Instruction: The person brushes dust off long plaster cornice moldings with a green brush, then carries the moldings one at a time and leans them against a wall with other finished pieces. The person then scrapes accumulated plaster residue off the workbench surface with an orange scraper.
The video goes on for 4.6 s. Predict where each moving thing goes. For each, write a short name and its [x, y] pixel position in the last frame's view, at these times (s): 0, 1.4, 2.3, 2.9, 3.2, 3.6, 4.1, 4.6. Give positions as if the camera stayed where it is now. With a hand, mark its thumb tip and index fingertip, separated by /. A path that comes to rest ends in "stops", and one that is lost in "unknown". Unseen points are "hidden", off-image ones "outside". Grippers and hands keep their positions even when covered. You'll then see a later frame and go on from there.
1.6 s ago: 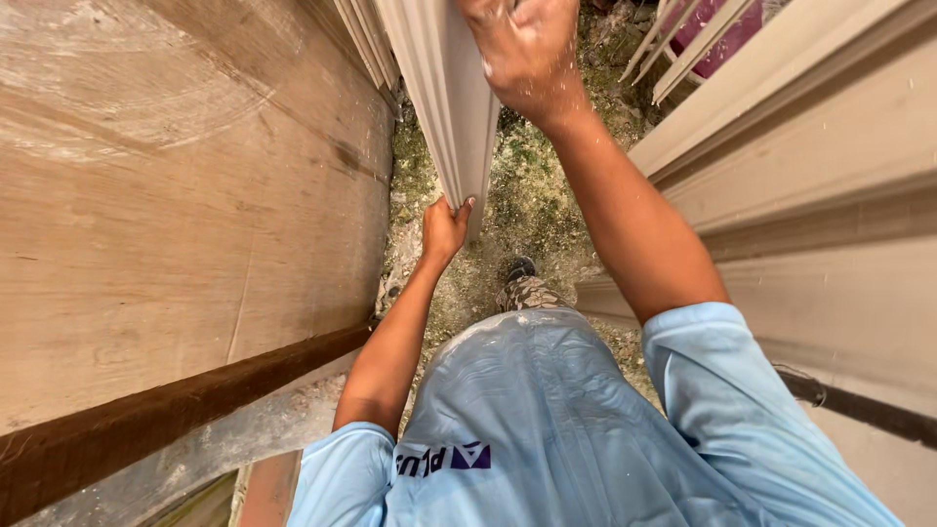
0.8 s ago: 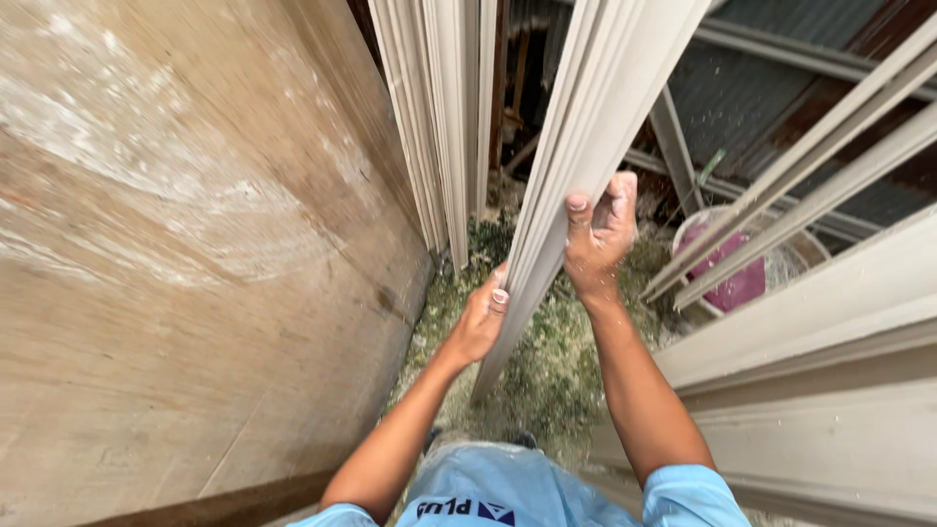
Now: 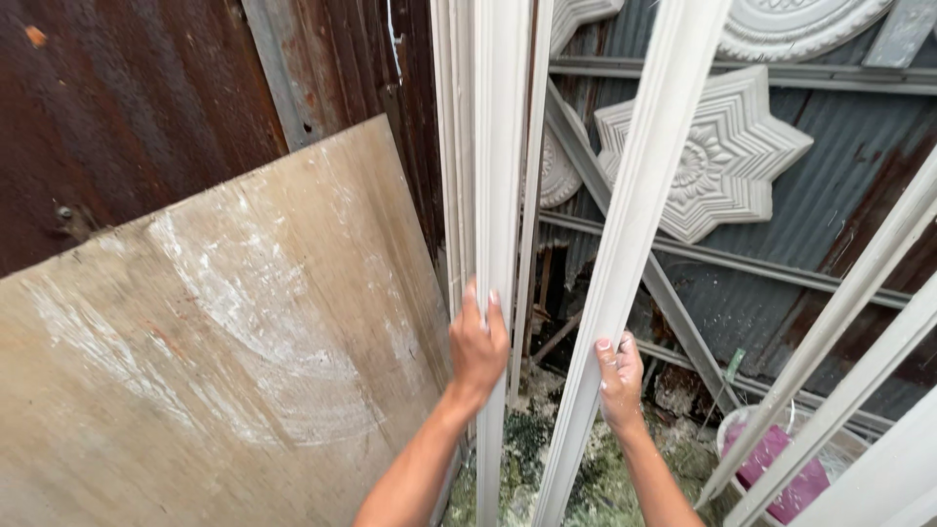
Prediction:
long white plaster cornice molding: [627, 242] [606, 208] [599, 219] [555, 207] [536, 194] [527, 201] [529, 210] [507, 286]
long white plaster cornice molding: [498, 220] [456, 203] [447, 210] [395, 201] stops
left hand: [492, 298]/[481, 277] [457, 172]/[442, 149] [448, 190]/[432, 168] [532, 424]/[520, 392] [527, 388]/[512, 352] [524, 390]/[509, 356] [517, 399]/[504, 366] [508, 408]/[494, 372]
right hand: [603, 343]/[599, 336] [584, 328]/[580, 327] [577, 336]/[570, 336] [570, 86]/[553, 119] outside outside/[514, 3] outside/[531, 37] [520, 139]/[507, 149]

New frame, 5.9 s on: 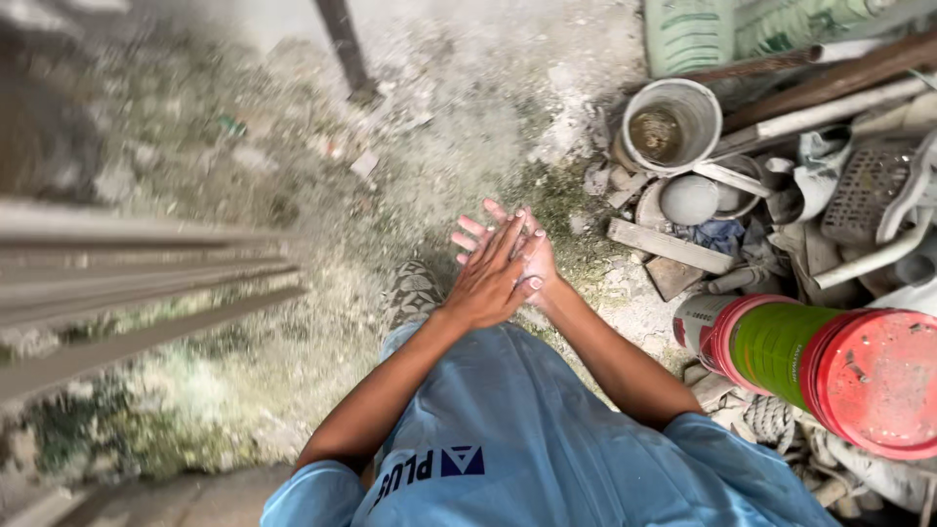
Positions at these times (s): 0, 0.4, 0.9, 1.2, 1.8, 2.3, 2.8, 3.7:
left hand: [525, 268]/[522, 224] [555, 32]/[543, 21] outside outside outside outside outside outside
right hand: [526, 211]/[486, 208] [594, 90]/[595, 77] outside outside outside outside outside outside

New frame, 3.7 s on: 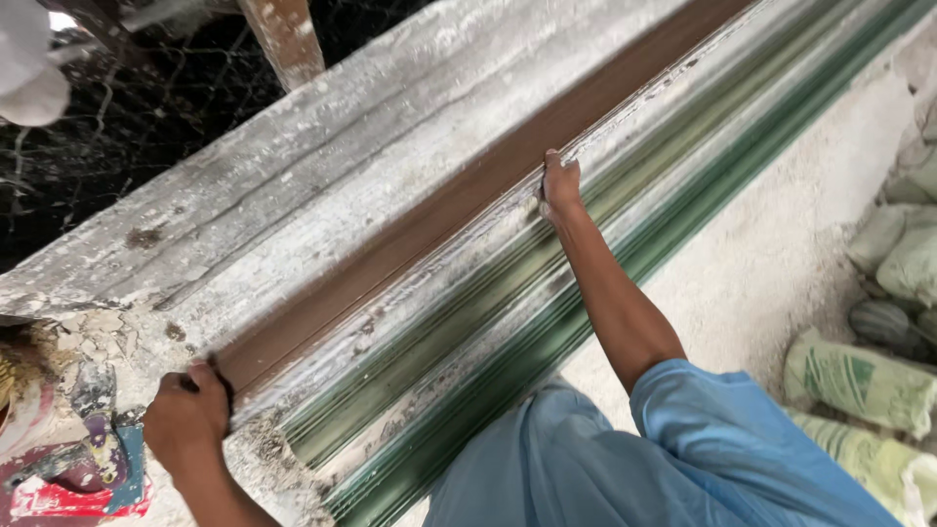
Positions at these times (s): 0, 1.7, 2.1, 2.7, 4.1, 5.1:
long brown cornice mold: [490, 183] [468, 67] [509, 57] stops
long olive-green cornice mold: [564, 234] [564, 234] [564, 234] [564, 234] [548, 207] [535, 131]
left hand: [199, 361]/[183, 381] [327, 169]/[304, 170] unknown
right hand: [544, 137]/[540, 148] outside outside [568, 157]/[572, 130] [542, 192]/[555, 197] outside

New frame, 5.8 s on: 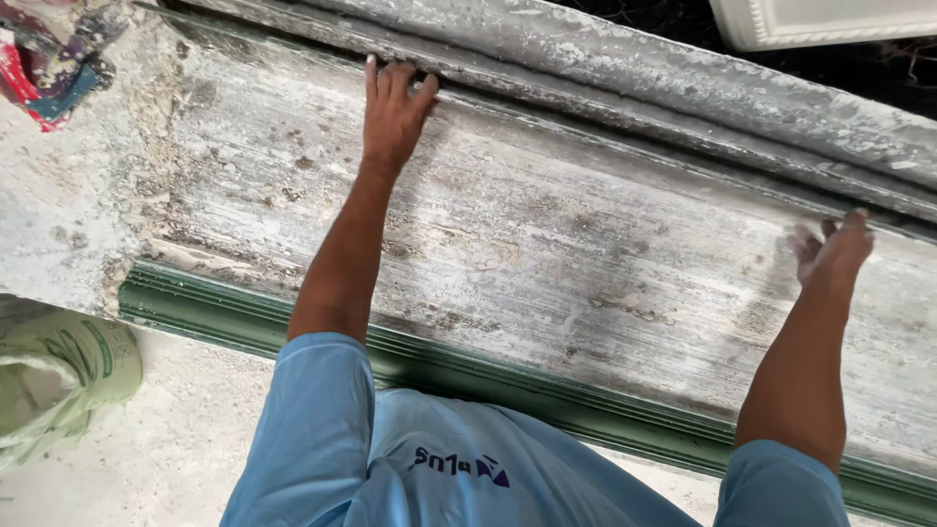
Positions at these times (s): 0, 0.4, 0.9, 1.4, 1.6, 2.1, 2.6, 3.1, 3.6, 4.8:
long olive-green cornice mold: [586, 135] [272, 87] stops
long dark green cornice mold: [512, 389] [512, 389] [436, 355] [473, 381] [450, 384] [456, 332] [503, 340] [533, 271] [612, 157] hidden
left hand: [442, 85]/[442, 63] [433, 101]/[445, 34] [238, 277]/[202, 250] [152, 269]/[135, 263] [119, 275]/[116, 265] [369, 323]/[378, 271] [369, 326]/[388, 318] [374, 238]/[390, 236] [422, 99]/[433, 96] [377, 302]/[343, 271]
right hand: [869, 197]/[866, 208] [704, 211]/[746, 192] [516, 381]/[541, 364] [535, 405]/[566, 418] [556, 414]/[552, 400] [544, 348]/[534, 343] [784, 434]/[761, 427] [887, 386]/[888, 392] outside/[936, 233] [447, 278]/[433, 268]

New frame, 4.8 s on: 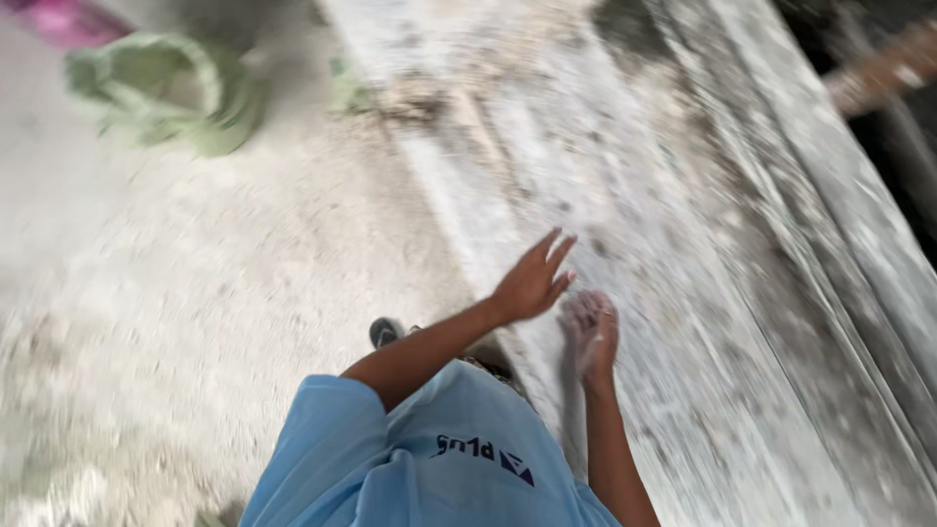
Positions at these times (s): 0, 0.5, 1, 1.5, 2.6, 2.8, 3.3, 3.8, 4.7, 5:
orange plastic scraper: hidden outside outside outside outside outside outside [421, 12] [451, 66] [486, 95]
left hand: [573, 275]/[573, 233] [345, 252]/[336, 213] [342, 167]/[368, 173] [425, 44]/[434, 20] outside outside outside [411, 36]/[427, 38] [452, 96]/[473, 92] [483, 132]/[508, 115]
right hand: [610, 306]/[597, 291] [335, 226]/[293, 231] [321, 137]/[317, 108] [462, 52]/[448, 59] [472, 174]/[473, 176] [476, 160]/[478, 162] [439, 94]/[461, 104] [469, 139]/[478, 154] [457, 230]/[477, 242] [483, 214]/[506, 224]

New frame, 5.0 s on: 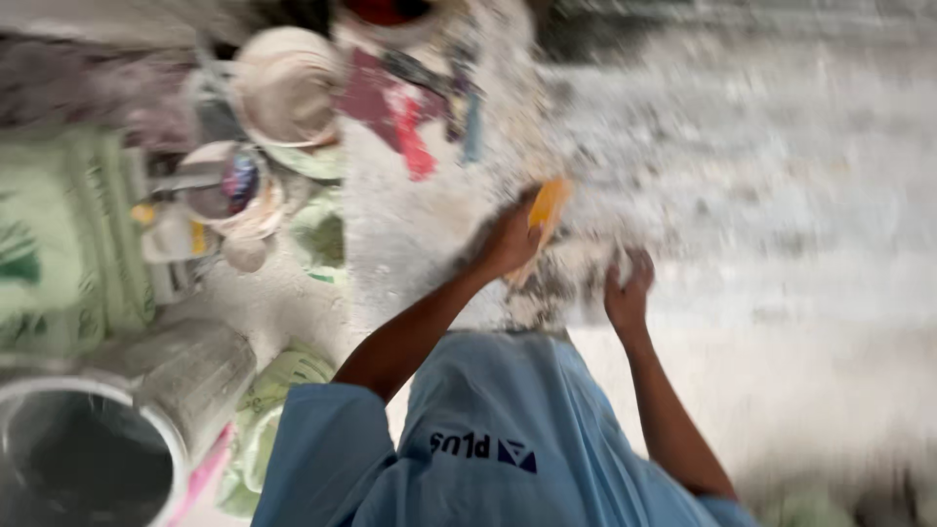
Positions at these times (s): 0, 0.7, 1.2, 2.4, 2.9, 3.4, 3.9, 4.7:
orange plastic scraper: [542, 222] [439, 355] [473, 317] [436, 326] [489, 307] [517, 260] [515, 260] [610, 234]
left hand: [539, 226]/[537, 193] [422, 339]/[395, 334] [447, 291]/[413, 282] [425, 317]/[401, 297] [481, 288]/[459, 265] [501, 252]/[484, 228] [502, 246]/[484, 221] [592, 221]/[565, 193]
right hand: [609, 265]/[627, 247] [585, 257]/[572, 233] [618, 253]/[615, 221] [636, 256]/[633, 231] [636, 259]/[635, 236] [636, 261]/[635, 234] [635, 264]/[637, 234] [638, 259]/[642, 228]

